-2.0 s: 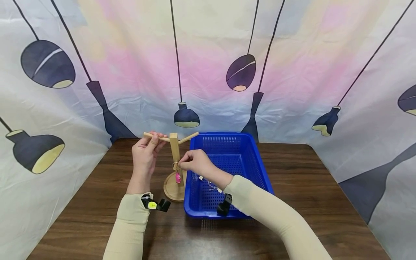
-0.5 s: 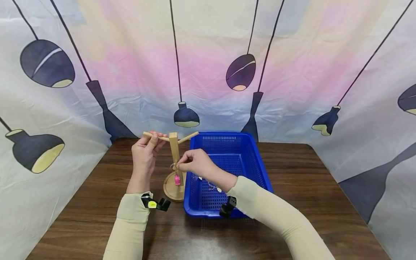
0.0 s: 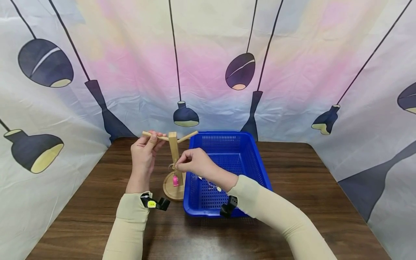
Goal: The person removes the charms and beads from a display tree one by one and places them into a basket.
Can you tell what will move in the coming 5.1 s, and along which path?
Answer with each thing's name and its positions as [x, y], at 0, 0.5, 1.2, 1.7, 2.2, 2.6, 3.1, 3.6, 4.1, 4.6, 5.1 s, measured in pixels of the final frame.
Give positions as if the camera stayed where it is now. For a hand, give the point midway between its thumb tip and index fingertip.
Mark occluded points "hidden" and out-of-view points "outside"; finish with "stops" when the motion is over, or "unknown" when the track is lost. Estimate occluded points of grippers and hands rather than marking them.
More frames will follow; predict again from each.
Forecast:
pink charm keyring: [176, 178] [177, 177] [194, 174] [204, 175] [208, 178] [210, 179] [213, 177] stops
right hand: [171, 168] [173, 166] [190, 164] [201, 165] [205, 170] [208, 171] [211, 169] [214, 169] stops

